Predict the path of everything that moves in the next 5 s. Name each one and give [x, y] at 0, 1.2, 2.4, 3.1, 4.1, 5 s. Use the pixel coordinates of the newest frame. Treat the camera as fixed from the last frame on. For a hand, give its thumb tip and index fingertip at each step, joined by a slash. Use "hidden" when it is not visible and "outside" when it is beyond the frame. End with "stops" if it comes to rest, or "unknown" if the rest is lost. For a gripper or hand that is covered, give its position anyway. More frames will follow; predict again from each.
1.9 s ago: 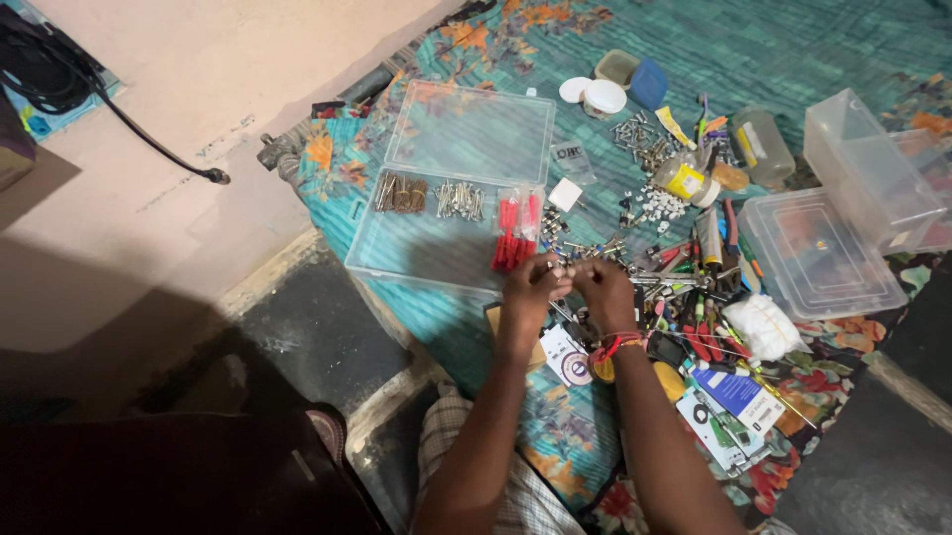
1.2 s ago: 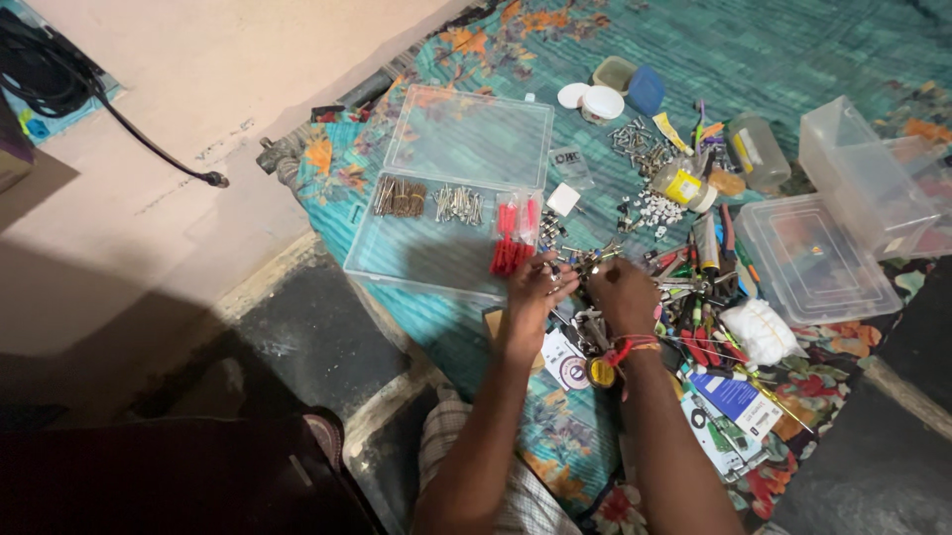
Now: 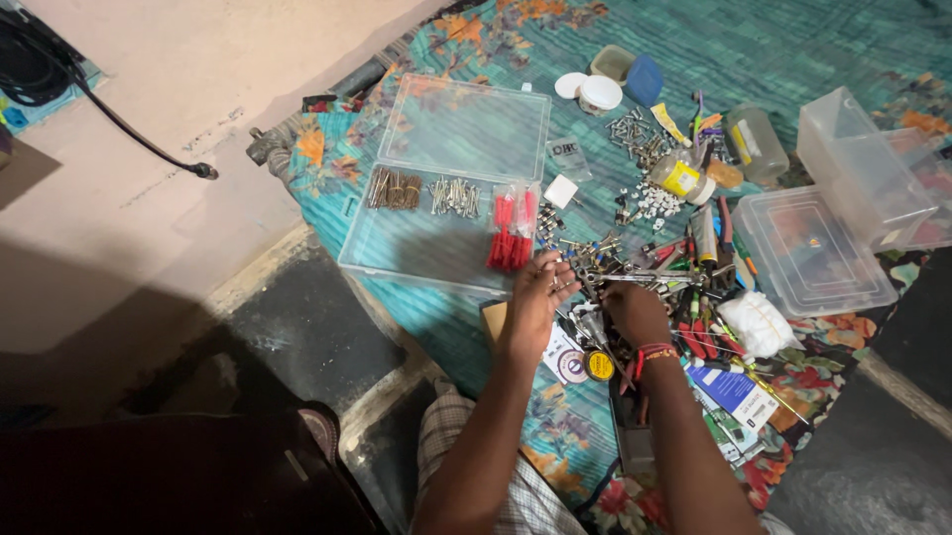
bunch of small metal bolts: [552, 276] [550, 281] [542, 268] [526, 264] [516, 267] [542, 274]
left hand: [550, 265]/[558, 255] [547, 264]/[552, 258] [514, 249]/[546, 249] [494, 247]/[523, 242] [484, 251]/[513, 246] [504, 253]/[541, 253]
right hand: [607, 301]/[604, 297] [572, 319]/[565, 309] [621, 275]/[620, 272] [560, 291]/[557, 276] [543, 307]/[534, 293] [573, 265]/[573, 261]

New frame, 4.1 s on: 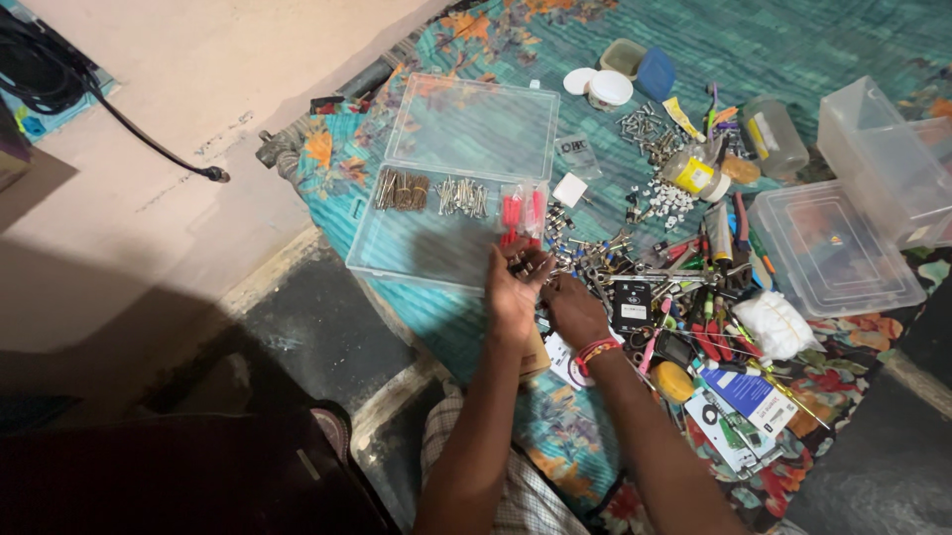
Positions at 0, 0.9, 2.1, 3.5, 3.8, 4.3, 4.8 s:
bunch of small metal bolts: [525, 266] [551, 273] [551, 274] [542, 268] [522, 266] [536, 271] [584, 282]
left hand: [492, 250]/[522, 245] [513, 252]/[550, 252] [522, 252]/[553, 253] [518, 249]/[546, 248] [492, 246]/[525, 244] [516, 253]/[536, 247] [573, 260]/[591, 259]
right hand: [552, 306]/[544, 292] [583, 265]/[583, 261] [578, 266]/[575, 262] [596, 269]/[599, 264] [552, 300]/[556, 295] [551, 299]/[558, 291] [629, 284]/[641, 281]

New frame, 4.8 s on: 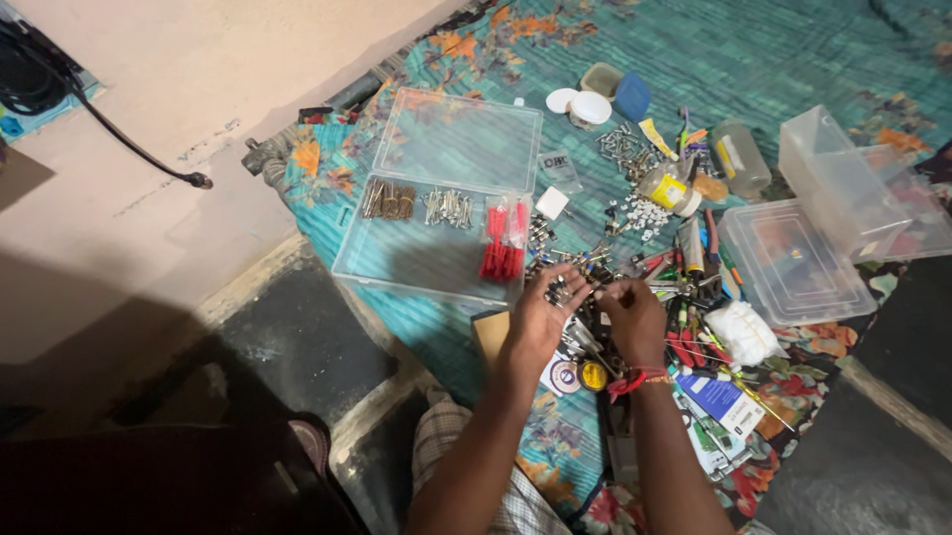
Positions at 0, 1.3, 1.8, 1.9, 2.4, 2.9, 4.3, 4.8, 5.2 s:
bunch of small metal bolts: [558, 293] [540, 284] [526, 279] [526, 280] [529, 279] [552, 295] [537, 281] [539, 283] [547, 290]
left hand: [547, 272]/[564, 270] [531, 265]/[537, 261] [502, 262]/[524, 259] [505, 263]/[526, 259] [507, 263]/[528, 260] [532, 274]/[563, 272] [509, 262]/[536, 263] [508, 262]/[538, 266] [523, 270]/[550, 272]
right hand: [600, 294]/[611, 292] [570, 307]/[571, 299] [557, 294]/[562, 287] [552, 295]/[554, 299] [545, 292]/[551, 290] [564, 293]/[568, 280] [549, 309]/[555, 296] [565, 291]/[574, 285] [549, 300]/[556, 289]

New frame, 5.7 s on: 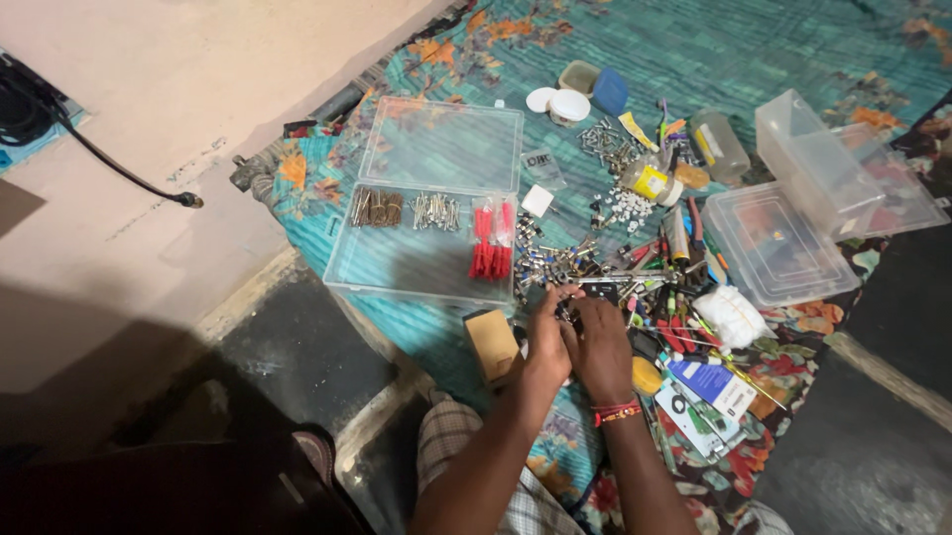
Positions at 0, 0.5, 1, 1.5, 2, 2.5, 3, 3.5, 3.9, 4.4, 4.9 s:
bunch of small metal bolts: [567, 311] [585, 355] [618, 373] [618, 373] [628, 376] [629, 367] hidden hidden hidden [632, 378] [629, 379]
left hand: [548, 286]/[571, 290] [586, 333]/[580, 330] [634, 350]/[634, 350] [646, 367]/[643, 361] [650, 369]/[644, 364] [656, 390]/[658, 352] [649, 371]/[646, 333] [643, 371]/[643, 343] [646, 370]/[643, 340] [644, 368]/[646, 342] [640, 363]/[649, 344]
right hand: [561, 325]/[573, 304] [627, 355]/[623, 345] [654, 366]/[658, 351] [661, 377]/[664, 365] [677, 379]/[662, 352] [667, 394]/[674, 376] [623, 409]/[625, 355] [619, 394]/[625, 371] [618, 389]/[623, 362] [628, 394]/[635, 360] [631, 393]/[629, 350]

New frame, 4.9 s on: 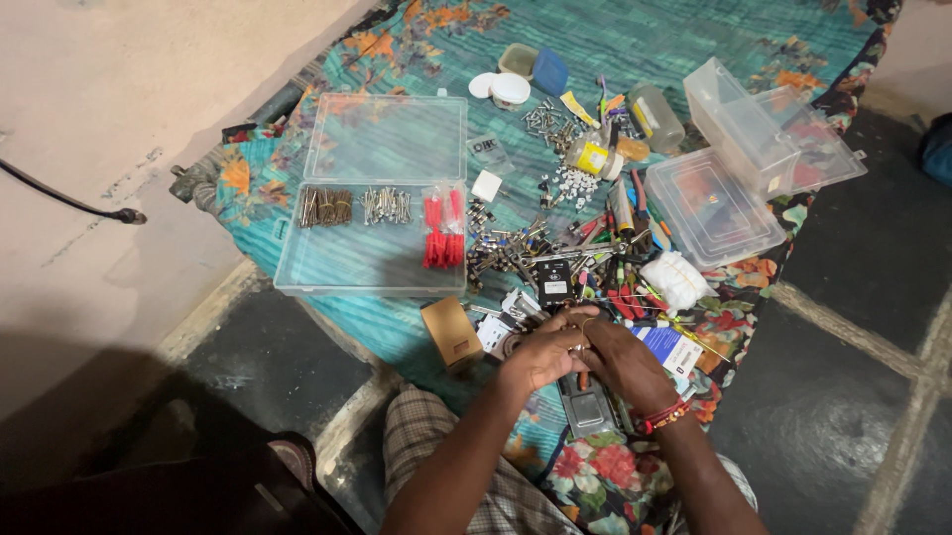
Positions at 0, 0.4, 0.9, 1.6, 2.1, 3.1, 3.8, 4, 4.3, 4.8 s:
bunch of small metal bolts: [577, 346] [582, 345] [579, 347] [588, 338] [584, 340] [589, 339] stops
left hand: [587, 330]/[596, 312] [592, 335]/[597, 312] [592, 346]/[594, 313] [613, 364]/[592, 279] [593, 352]/[590, 280] [599, 357]/[591, 280] [605, 361]/[593, 279] [606, 358]/[590, 277] [608, 357]/[593, 275] [613, 366]/[598, 276]
right hand: [578, 358]/[573, 317] [575, 360]/[580, 320] [573, 360]/[574, 323] [588, 362]/[601, 322] [578, 358]/[593, 323] [586, 358]/[590, 323] stops

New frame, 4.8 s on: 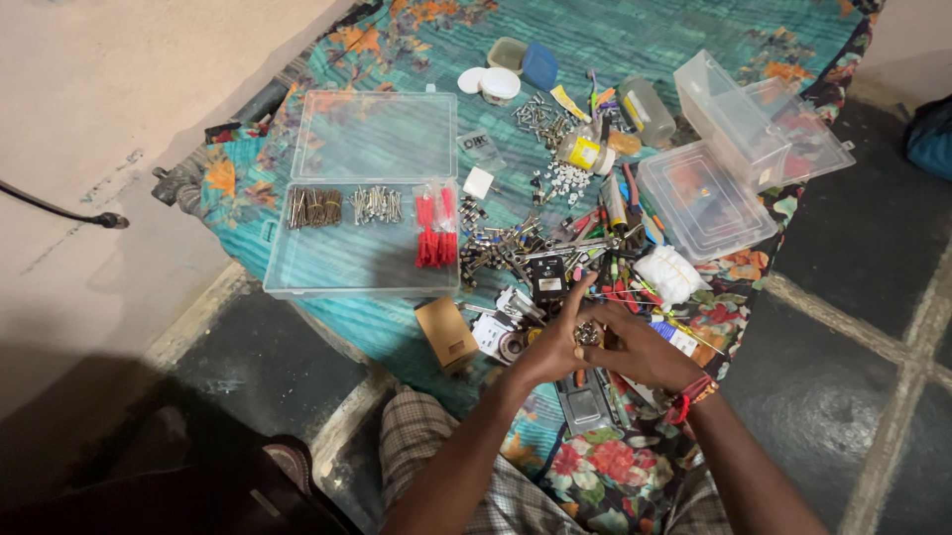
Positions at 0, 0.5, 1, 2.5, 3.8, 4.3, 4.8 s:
bunch of small metal bolts: [589, 334] [593, 333] [588, 328] [575, 317] [562, 316] stops
left hand: [608, 364]/[591, 274] [609, 358]/[591, 279] [606, 347]/[581, 273] [600, 337]/[578, 263] [584, 322]/[566, 261] [585, 329]/[571, 257] [579, 334]/[566, 256]
right hand: [584, 357]/[578, 324] [580, 356]/[582, 330] [578, 352]/[594, 320] [591, 326]/[592, 316] [570, 323]/[573, 304] [563, 336]/[575, 298] [561, 340]/[559, 299]

